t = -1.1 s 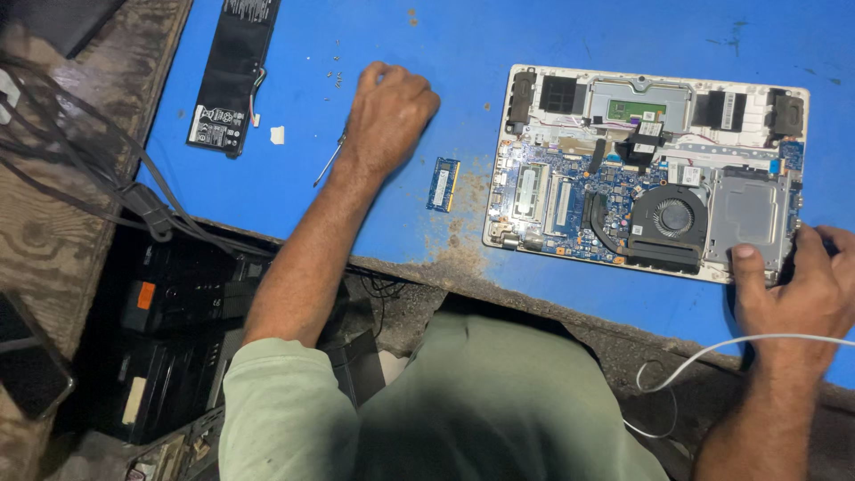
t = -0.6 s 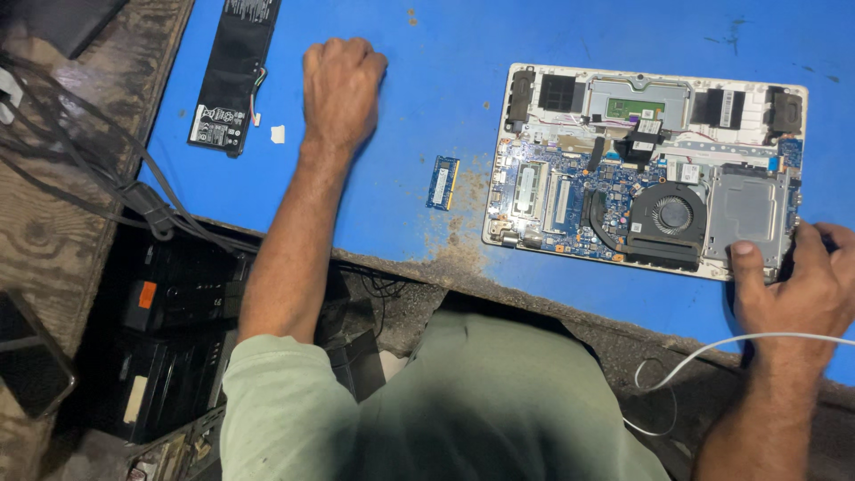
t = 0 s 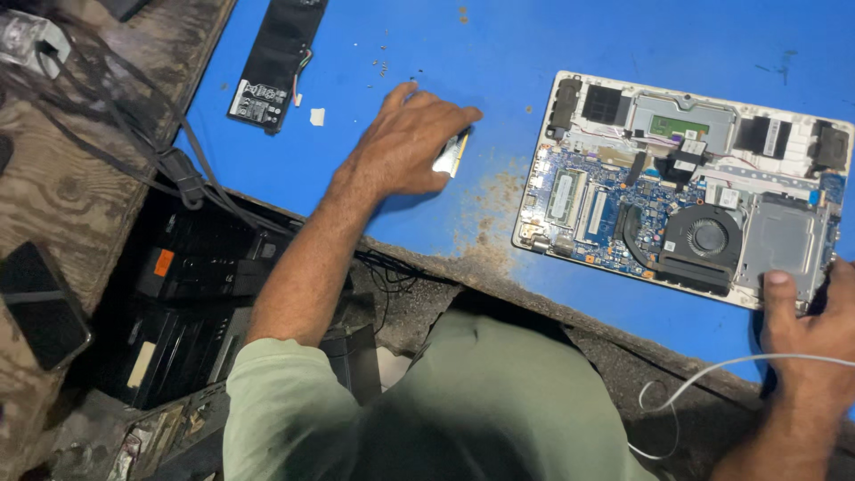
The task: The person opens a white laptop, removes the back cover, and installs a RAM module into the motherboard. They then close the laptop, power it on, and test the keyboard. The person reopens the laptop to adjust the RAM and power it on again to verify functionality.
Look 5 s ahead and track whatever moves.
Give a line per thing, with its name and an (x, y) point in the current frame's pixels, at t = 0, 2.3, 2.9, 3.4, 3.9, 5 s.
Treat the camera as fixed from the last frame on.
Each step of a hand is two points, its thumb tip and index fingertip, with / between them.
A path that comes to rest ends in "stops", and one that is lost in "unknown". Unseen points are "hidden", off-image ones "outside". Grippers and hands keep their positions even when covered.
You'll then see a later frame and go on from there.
white Acer laptop: (684, 191) (653, 175) stops
black charger cable with plug: hidden (354, 272) (407, 279) (460, 337) (477, 359) (440, 277)
blue RAM module: (453, 154) (422, 147) stops
left hand: (442, 175)/(475, 116) (366, 276)/(361, 274) (411, 246)/(412, 236) (406, 372)/(417, 378) (453, 394)/(461, 368) (497, 213)/(491, 199)

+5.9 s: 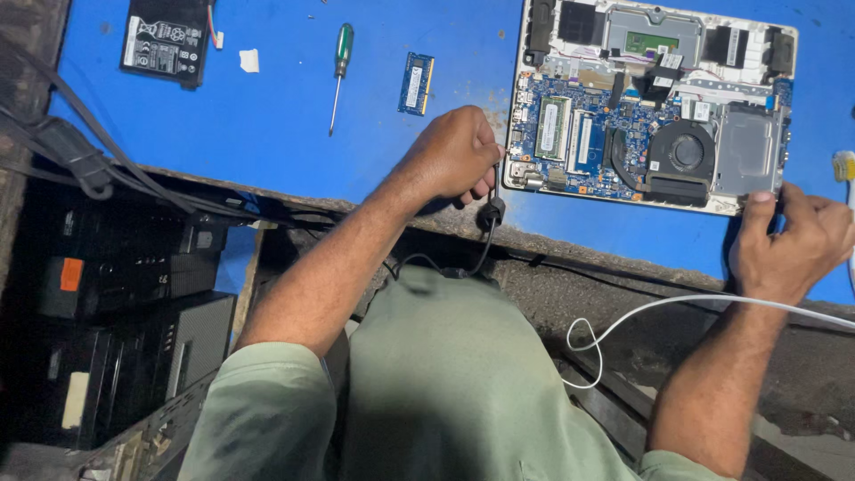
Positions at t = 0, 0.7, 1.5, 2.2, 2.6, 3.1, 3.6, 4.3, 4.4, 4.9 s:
white Acer laptop: (651, 107) (650, 107) (612, 93) (636, 83) (624, 87) (627, 90) (615, 97) (601, 156) (609, 199) (626, 202)
left hand: (500, 148)/(487, 152) (498, 143)/(480, 145) outside outside outside outside outside (582, 14)/outside (582, 15)/outside (557, 18)/outside
right hand: (759, 217)/(782, 202) (785, 206)/(790, 202) outside/(810, 50) outside (718, 13)/outside (716, 3)/outside outside (821, 217)/(854, 184) (822, 314)/(829, 256) (704, 408)/(706, 377)

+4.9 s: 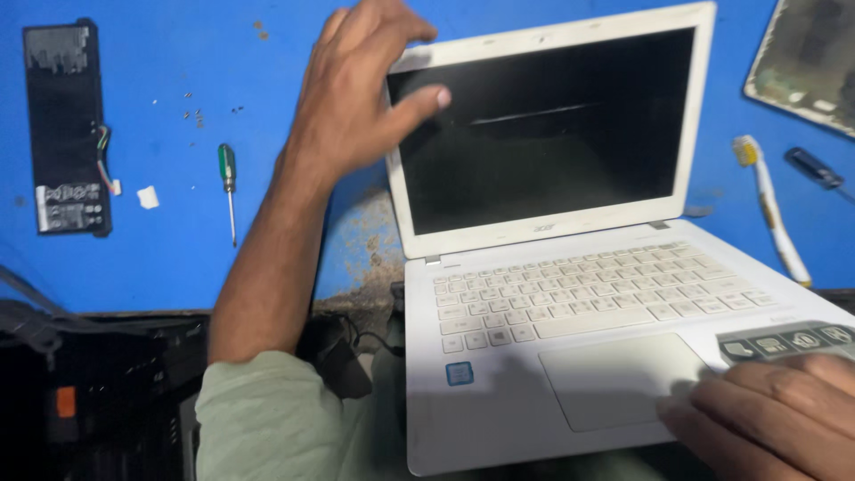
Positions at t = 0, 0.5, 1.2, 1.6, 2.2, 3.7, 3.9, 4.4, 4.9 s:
white Acer laptop: (550, 243) (537, 249) (537, 250) (533, 250) (541, 243) (533, 247) stops
left hand: (429, 102)/(417, 46) (388, 330)/(436, 270) (449, 273)/(484, 264) (413, 289)/(448, 267) (418, 288)/(446, 262) (478, 338)/(497, 264) (478, 341)/(499, 262) (478, 348)/(500, 261) (474, 355)/(499, 253)
right hand: (679, 439)/(670, 407) (684, 453)/(668, 446) (670, 463)/(644, 454) (657, 468)/(633, 453) (635, 456)/(653, 437) (665, 464)/(646, 439) (673, 476)/(659, 440) (758, 360)/(721, 320) (712, 211)/(709, 191)

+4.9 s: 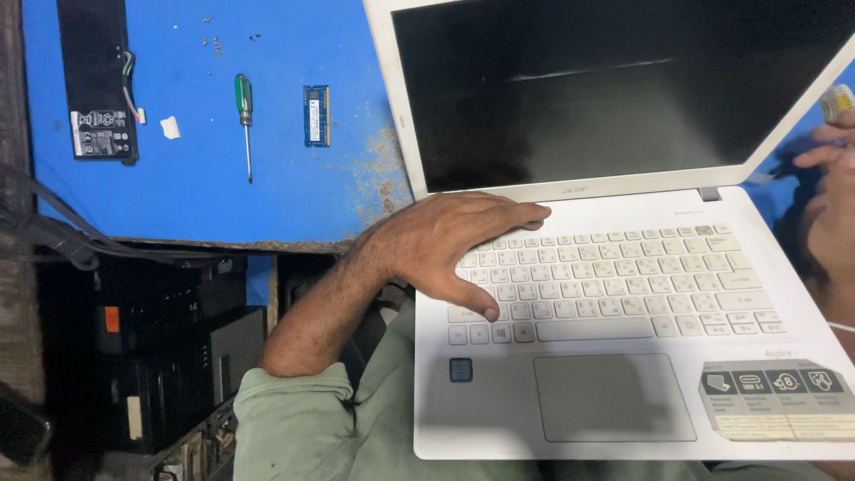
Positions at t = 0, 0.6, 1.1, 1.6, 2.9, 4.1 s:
left hand: (494, 320)/(539, 209) (494, 323)/(542, 212) (496, 317)/(539, 210) (499, 294)/(496, 212) (512, 311)/(538, 209) (509, 313)/(538, 215)
right hand: (828, 170)/(834, 141) (785, 165)/(783, 115) (781, 161)/(772, 124) (777, 165)/(763, 126) (776, 164)/(760, 127) (775, 162)/(771, 122)

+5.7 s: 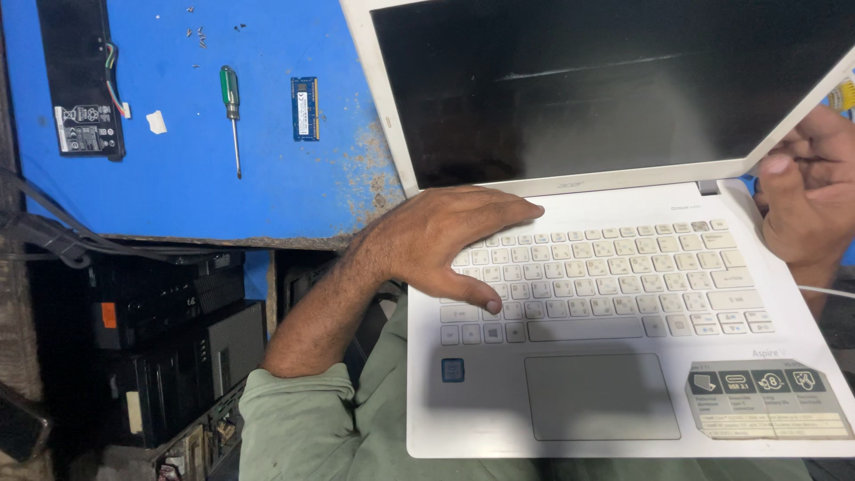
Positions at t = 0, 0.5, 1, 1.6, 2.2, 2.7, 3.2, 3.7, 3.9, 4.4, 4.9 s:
right hand: (762, 156)/(761, 110) (765, 149)/(764, 110) (762, 149)/(765, 105) (765, 151)/(764, 110) (778, 155)/(779, 105) (783, 153)/(782, 101) (769, 152)/(772, 102) stops

